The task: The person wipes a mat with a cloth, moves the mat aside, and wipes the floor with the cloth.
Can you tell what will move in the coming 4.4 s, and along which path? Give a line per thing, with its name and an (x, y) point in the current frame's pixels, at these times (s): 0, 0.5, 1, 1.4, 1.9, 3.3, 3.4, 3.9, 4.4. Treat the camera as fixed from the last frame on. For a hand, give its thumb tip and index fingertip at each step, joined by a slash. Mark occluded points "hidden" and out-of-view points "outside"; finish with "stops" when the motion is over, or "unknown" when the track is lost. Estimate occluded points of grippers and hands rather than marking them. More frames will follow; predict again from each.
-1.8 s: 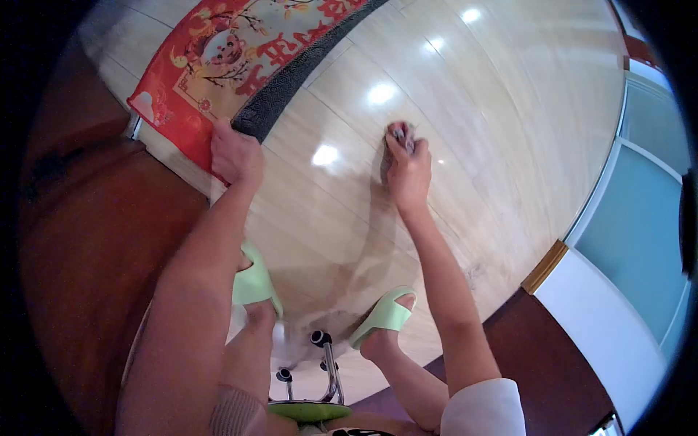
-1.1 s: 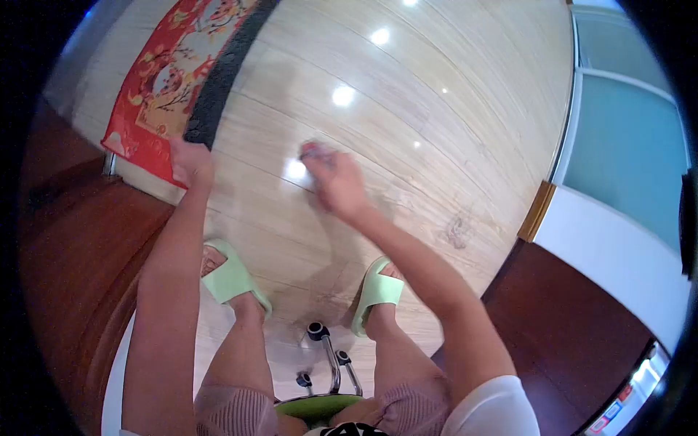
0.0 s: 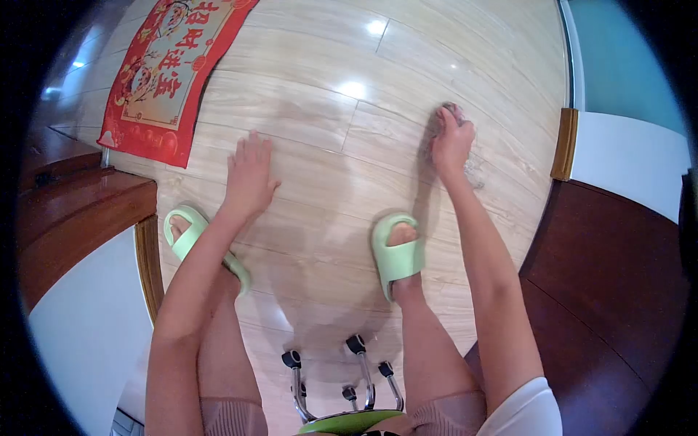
red and grey cloth: (449, 116) (410, 95) (342, 36) (335, 89) (422, 43) (495, 100) (506, 115) (510, 137) (489, 139)
left hand: (275, 180)/(266, 141) (309, 108)/(303, 83) (312, 102)/(301, 80) (309, 108)/(301, 82) (307, 109)/(301, 83) (310, 104)/(303, 79) (309, 103)/(304, 79) (309, 100)/(302, 82) (503, 153)/(482, 131)
right hand: (432, 121)/(444, 120) (411, 110)/(406, 95) (346, 47)/(336, 39) (344, 102)/(335, 88) (419, 52)/(419, 48) (501, 93)/(493, 91) (509, 108)/(497, 102) (517, 130)/(511, 118) (505, 142)/(505, 122)

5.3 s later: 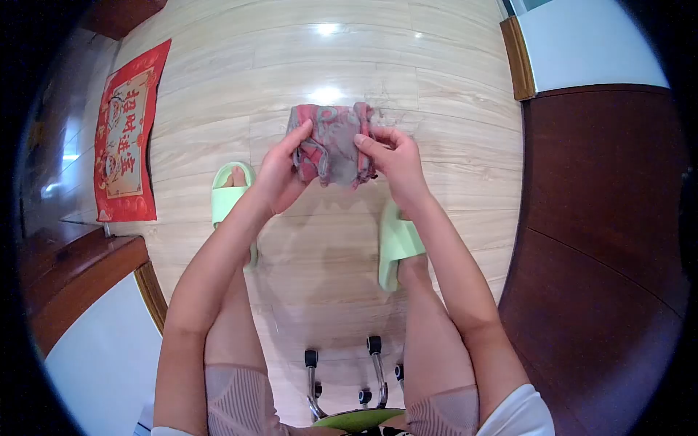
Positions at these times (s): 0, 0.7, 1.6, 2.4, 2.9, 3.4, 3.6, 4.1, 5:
red and grey cloth: (333, 143) (319, 113) (333, 124) (356, 246) (380, 46) (313, 178) (337, 50) (299, 93) (351, 12)
left hand: (305, 122)/(330, 123) (298, 103)/(316, 105) (327, 112)/(328, 112) (276, 164)/(278, 160) (274, 147)/(277, 145) (267, 135)/(272, 136) (259, 136)/(263, 135) (257, 141)/(253, 103) (249, 151)/(242, 105)
right hand: (360, 140)/(361, 132) (315, 160)/(307, 135) (336, 121)/(334, 127) (372, 247)/(359, 236) (390, 55)/(388, 44) (328, 187)/(308, 186) (346, 63)/(334, 58) (308, 105)/(294, 102) (342, 18)/(337, 18)

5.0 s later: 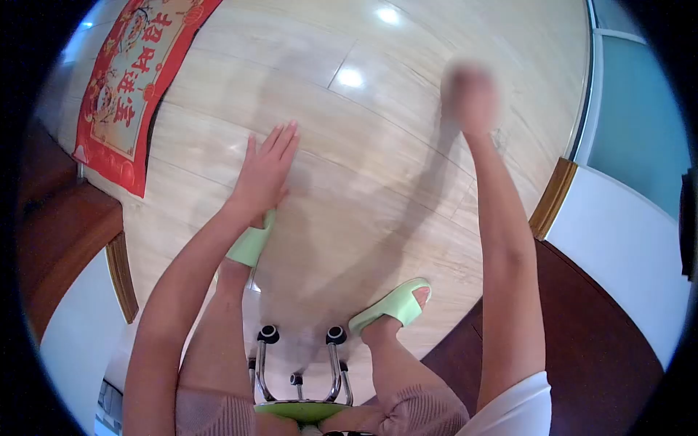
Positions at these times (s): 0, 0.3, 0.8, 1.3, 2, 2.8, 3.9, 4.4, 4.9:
red and grey cloth: (464, 83) (370, 152) (288, 104) (417, 119) (332, 249) (361, 256) (307, 302) (395, 238) (379, 199)
left hand: (282, 187)/(297, 133) (277, 182)/(296, 133) (275, 175)/(292, 136) (276, 173)/(295, 133) (281, 170)/(302, 141) (295, 233)/(316, 217) (272, 250)/(291, 239) (271, 256)/(283, 235) (258, 239)/(261, 212)
right hand: (451, 81)/(446, 75) (376, 170)/(365, 158) (297, 118)/(287, 107) (413, 119)/(406, 126) (335, 263)/(338, 243) (364, 268)/(356, 261) (317, 309)/(313, 300) (390, 250)/(384, 237) (377, 208)/(371, 195)

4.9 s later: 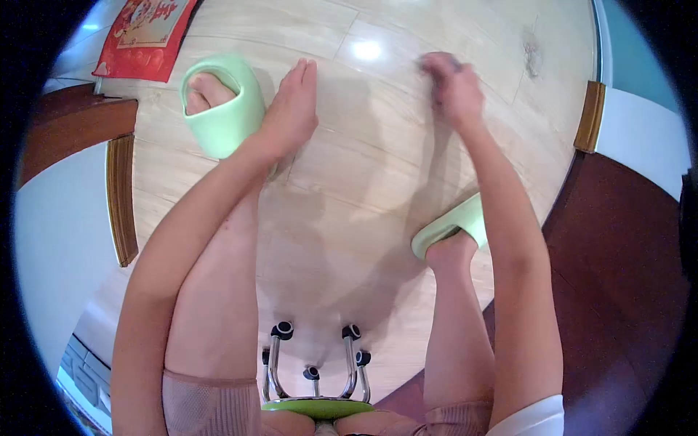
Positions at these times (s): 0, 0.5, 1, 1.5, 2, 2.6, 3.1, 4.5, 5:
red and grey cloth: (438, 66) (367, 82) (314, 119) (363, 42) (492, 31) (526, 79) (513, 122) (521, 271) (572, 156)
left hand: (301, 103)/(311, 64) (293, 90)/(298, 48) (286, 84)/(291, 42) (296, 84)/(307, 47) (317, 71)/(335, 36) (420, 80)/(448, 48) (420, 77)/(440, 47) (402, 78)/(434, 46) (451, 96)/(464, 57)
right hand: (438, 74)/(429, 65) (382, 101)/(362, 93) (302, 125)/(298, 112) (371, 57)/(356, 45) (481, 32)/(479, 24) (526, 94)/(523, 72) (516, 140)/(510, 122) (523, 264)/(528, 264) (563, 163)/(575, 156)

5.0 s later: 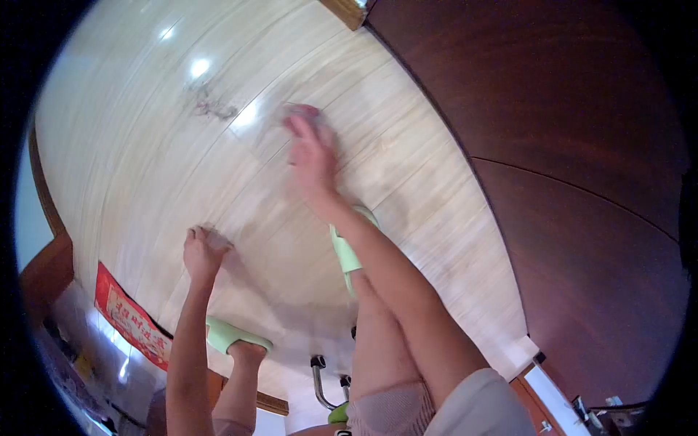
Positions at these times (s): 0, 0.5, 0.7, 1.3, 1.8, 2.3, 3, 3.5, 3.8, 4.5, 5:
red and grey cloth: (303, 118) (426, 117) (294, 54) (506, 164) (316, 8) outside outside (275, 31) outside outside outside
left hand: (227, 252)/(197, 223) (240, 192)/(186, 161) (243, 192)/(186, 159) (247, 194)/(185, 160) (248, 195)/(188, 160) (253, 193)/(189, 162) (257, 195)/(193, 169) (252, 195)/(192, 164) (253, 195)/(192, 163) (255, 190)/(201, 161) (255, 190)/(200, 161)
right hand: (307, 141)/(303, 115) (412, 127)/(423, 106) (300, 80)/(294, 51) (496, 151)/(507, 163) (325, 27)/(316, 12) outside outside (299, 48)/(274, 37) outside outside outside

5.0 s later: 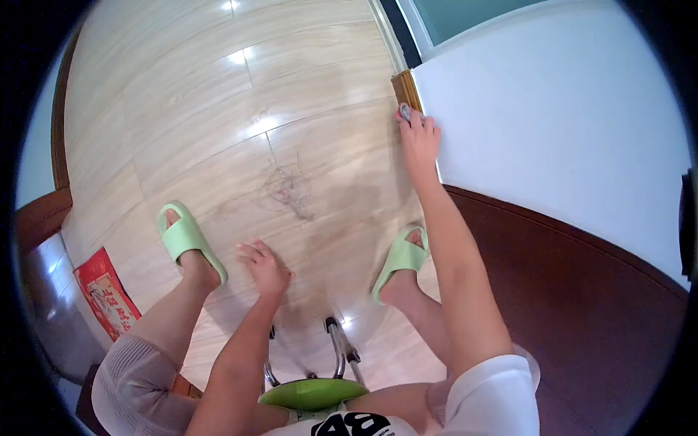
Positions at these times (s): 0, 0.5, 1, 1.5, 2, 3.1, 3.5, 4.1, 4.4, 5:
red and grey cloth: (406, 112) (383, 206) (454, 198) (459, 187) (371, 134) (372, 311) (309, 187) (274, 197) (228, 101) (230, 187)
left hand: (288, 274)/(254, 240) (236, 210)/(222, 175) (253, 185)/(242, 120) (267, 186)/(257, 120) (269, 188)/(258, 122) (273, 186)/(258, 121) (268, 169)/(258, 129) (175, 168)/(188, 150) (159, 155)/(171, 139) (153, 180)/(162, 166)
right hand: (406, 131)/(402, 123) (370, 213)/(381, 196) (438, 192)/(453, 183) (437, 196)/(456, 180) (346, 152)/(367, 134) (357, 311)/(375, 301) (289, 199)/(308, 184) (246, 207)/(270, 185) (213, 133)/(226, 108) (213, 194)/(222, 179)

